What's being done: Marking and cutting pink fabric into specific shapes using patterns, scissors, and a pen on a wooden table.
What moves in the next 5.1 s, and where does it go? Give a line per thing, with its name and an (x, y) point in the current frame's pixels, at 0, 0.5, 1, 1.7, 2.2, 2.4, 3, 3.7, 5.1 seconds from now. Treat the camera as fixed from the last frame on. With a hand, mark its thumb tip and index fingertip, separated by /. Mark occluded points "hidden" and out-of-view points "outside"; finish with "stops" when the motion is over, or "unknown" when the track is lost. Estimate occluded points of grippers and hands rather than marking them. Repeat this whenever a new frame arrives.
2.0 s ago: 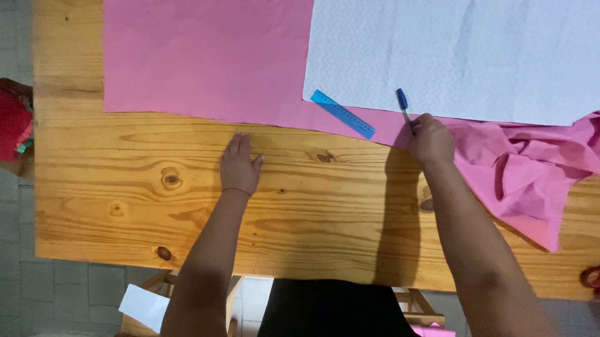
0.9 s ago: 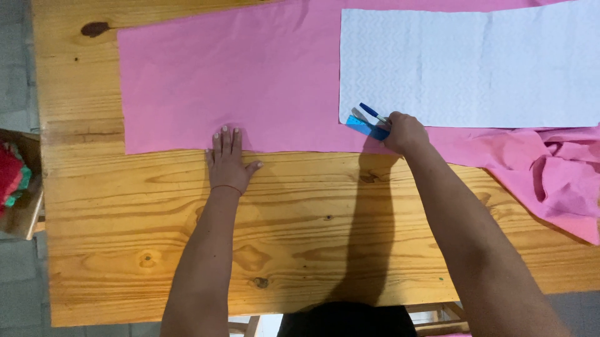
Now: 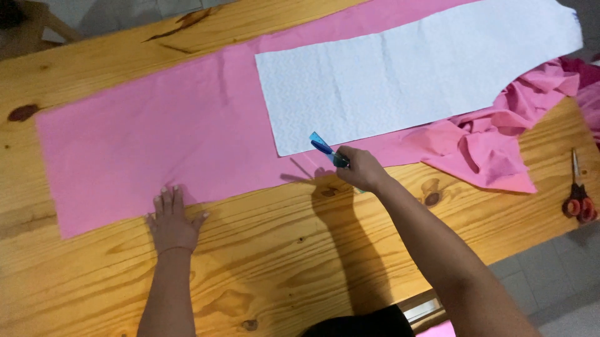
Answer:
blue-capped pen: (331, 154) (430, 188) (444, 203) outside outside outside outside outside hidden
blue plastic ruler: (336, 161) (430, 193) (443, 209) (599, 205) outside outside outside outside hidden
large white paper pattern with blue zigzag reverse: (417, 73) (417, 73) (417, 73) (417, 73) (417, 73) (417, 73) (417, 73) (417, 73) (495, 119)
left hand: (205, 208)/(177, 187) (150, 240)/(128, 218) (193, 220)/(161, 202) (428, 241)/(402, 206) (415, 240)/(404, 205) (417, 241)/(403, 205) (419, 235)/(405, 202) (402, 233)/(394, 199) (429, 204)/(421, 202)
right hand: (337, 172)/(337, 161) (430, 202)/(423, 197) (444, 221)/(443, 217) (591, 201)/(579, 208) outside outside/(587, 288) outside outside (586, 163)/outside

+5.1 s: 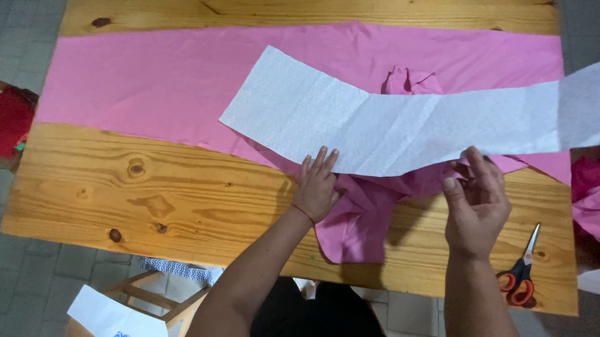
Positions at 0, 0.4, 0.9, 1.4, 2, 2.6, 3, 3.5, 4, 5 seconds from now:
large white paper pattern with blue zigzag reverse: (422, 129) (423, 88) (283, 92) (110, 152) outside outside (112, 299) outside outside outside
left hand: (340, 192)/(333, 187) (315, 161)/(331, 148) (153, 183)/(153, 170) outside outside outside outside outside outside outside
right hand: (447, 177)/(473, 149) (397, 162)/(439, 70) (358, 139)/(374, 74) (150, 168)/(149, 150) (20, 234)/(31, 223) outside (30, 291)/(31, 289) outside outside (185, 299)/(183, 295)

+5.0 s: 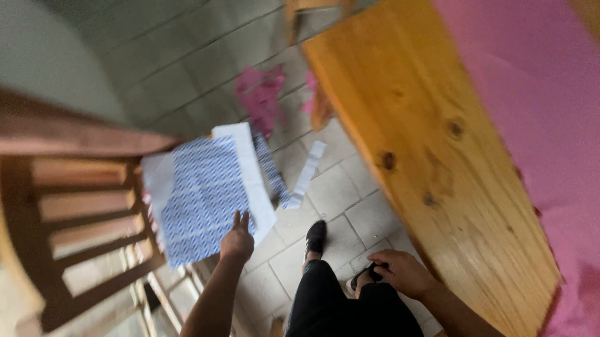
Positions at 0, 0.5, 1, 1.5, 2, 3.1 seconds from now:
left hand: (248, 235)/(247, 212) (482, 203)/(498, 175) (554, 255)/(568, 220) (554, 242)/(564, 211) (544, 221)/(553, 190) (515, 198)/(533, 166)
right hand: (376, 268)/(369, 259) outside outside outside outside outside

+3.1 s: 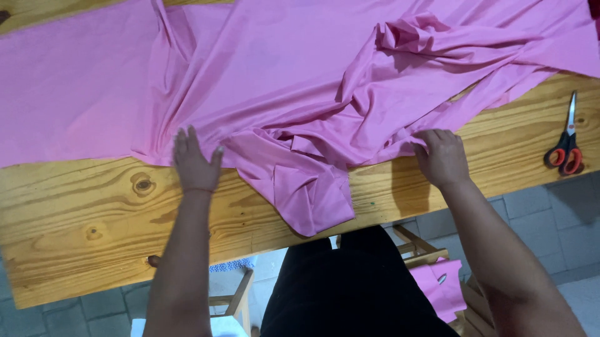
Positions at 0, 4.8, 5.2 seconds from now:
large pink fabric piece: (281, 84) (283, 109) (306, 98)
left hand: (222, 149)/(190, 126) (314, 232)/(303, 191) (313, 195)/(294, 163)

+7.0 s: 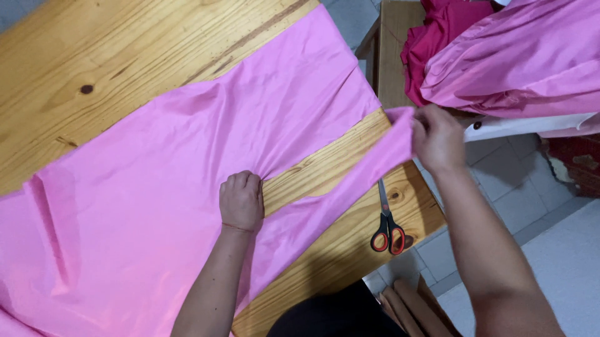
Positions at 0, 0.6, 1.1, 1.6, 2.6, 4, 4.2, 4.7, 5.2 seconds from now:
large pink fabric piece: (136, 215) (119, 230) (84, 236) (143, 224) (166, 207) (137, 197) stops
left hand: (261, 185)/(258, 183) (208, 189)/(211, 189) (134, 177)/(123, 146) (252, 196)/(256, 179) (170, 239)/(123, 242) outside outside outside outside
right hand: (413, 122)/(414, 115) (380, 76)/(380, 70) outside unknown

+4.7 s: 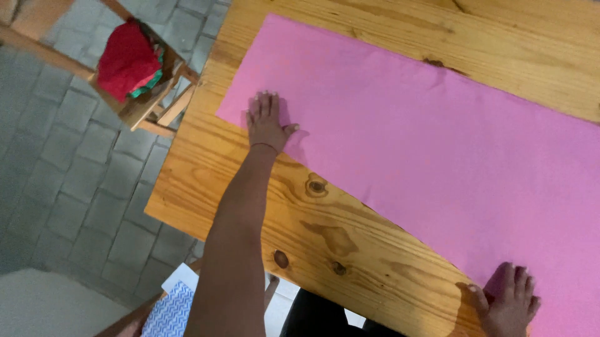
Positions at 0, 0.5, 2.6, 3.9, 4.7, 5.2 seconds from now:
large pink fabric piece: (506, 178) (506, 178) (506, 178) (506, 178) (506, 178) (462, 205)
left hand: (298, 124)/(274, 93) (266, 121)/(250, 95) (180, 140)/(181, 120) (251, 185)/(236, 153) (320, 294)/(319, 292) outside/(427, 323)
right hand: (469, 287)/(512, 264) (458, 278)/(509, 264) outside/(489, 327) outside outside outside

